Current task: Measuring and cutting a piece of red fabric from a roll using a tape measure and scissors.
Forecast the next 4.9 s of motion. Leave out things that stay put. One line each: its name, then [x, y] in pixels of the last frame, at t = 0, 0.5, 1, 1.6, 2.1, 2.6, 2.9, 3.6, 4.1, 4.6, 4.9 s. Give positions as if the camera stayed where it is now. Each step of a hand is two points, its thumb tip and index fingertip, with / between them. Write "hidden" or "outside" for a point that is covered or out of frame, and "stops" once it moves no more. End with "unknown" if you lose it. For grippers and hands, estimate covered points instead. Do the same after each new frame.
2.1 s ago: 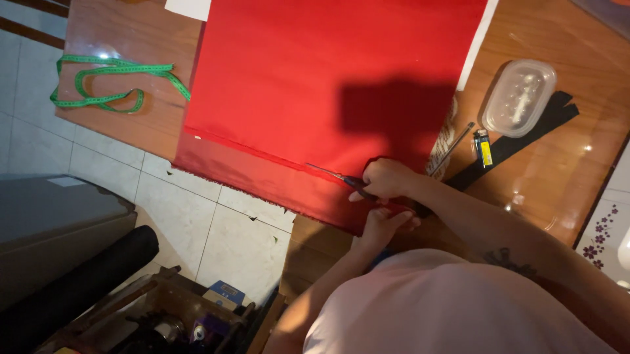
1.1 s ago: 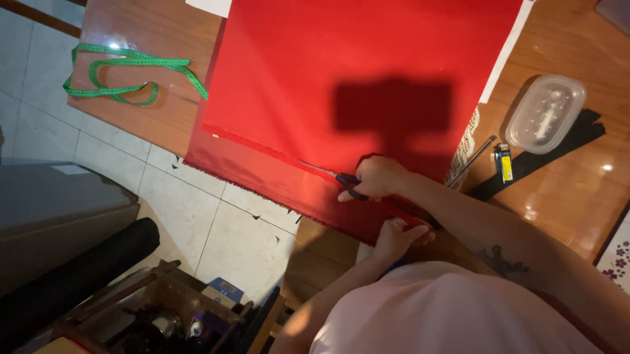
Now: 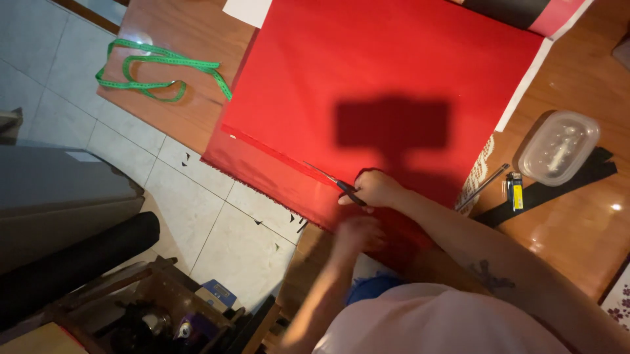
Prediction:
scissors with black and red handles: [341, 184] [333, 179] [320, 169] [308, 160] [299, 155] [290, 151] [289, 152] [273, 143] [261, 138] [252, 134] [252, 133]
narrow red fabric strip: hidden [331, 196] [328, 199] [327, 201] [333, 207] [339, 209] [342, 210] [350, 211] [354, 212] stops
left hand: [369, 220]/[378, 219] [325, 181]/[324, 187] [321, 182]/[320, 188] [320, 183]/[319, 188] [320, 186]/[321, 189] [322, 184]/[325, 185] [322, 185]/[326, 187] [328, 187]/[330, 191] stops
right hand: [342, 200]/[359, 205] [348, 193]/[358, 200] [339, 184]/[347, 185] [326, 175]/[336, 176] [313, 170]/[323, 171] [299, 169]/[314, 167] [296, 168]/[312, 167] [270, 162]/[299, 157] [260, 157]/[285, 154] [249, 152]/[278, 151] [253, 149]/[273, 148]

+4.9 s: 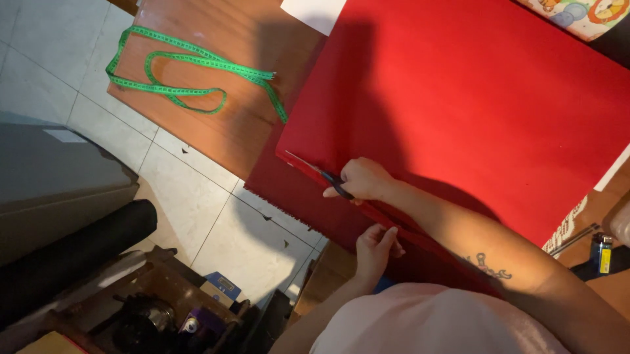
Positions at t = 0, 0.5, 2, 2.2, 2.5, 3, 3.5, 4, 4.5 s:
scissors with black and red handles: [326, 176] [314, 168] [608, 309] [612, 313] stops
green tape measure: [185, 71] [185, 71] [185, 71] [185, 71] [185, 71] [185, 71] [185, 71] [185, 68] [228, 94]
narrow red fabric strip: [384, 220] [382, 220] hidden [214, 225] [219, 226] [228, 228] [228, 228] hidden hidden
slim dark pen: [572, 240] [572, 240] hidden hidden hidden [567, 238] [496, 283] [352, 204] [365, 202]
right hand: [326, 195]/[352, 196] [326, 181]/[343, 185] [592, 332]/[624, 341] [595, 337]/[616, 338] [610, 317]/[617, 317] [551, 250]/[553, 260] [496, 262]/[498, 249] [333, 192]/[344, 188] [331, 188]/[354, 194]

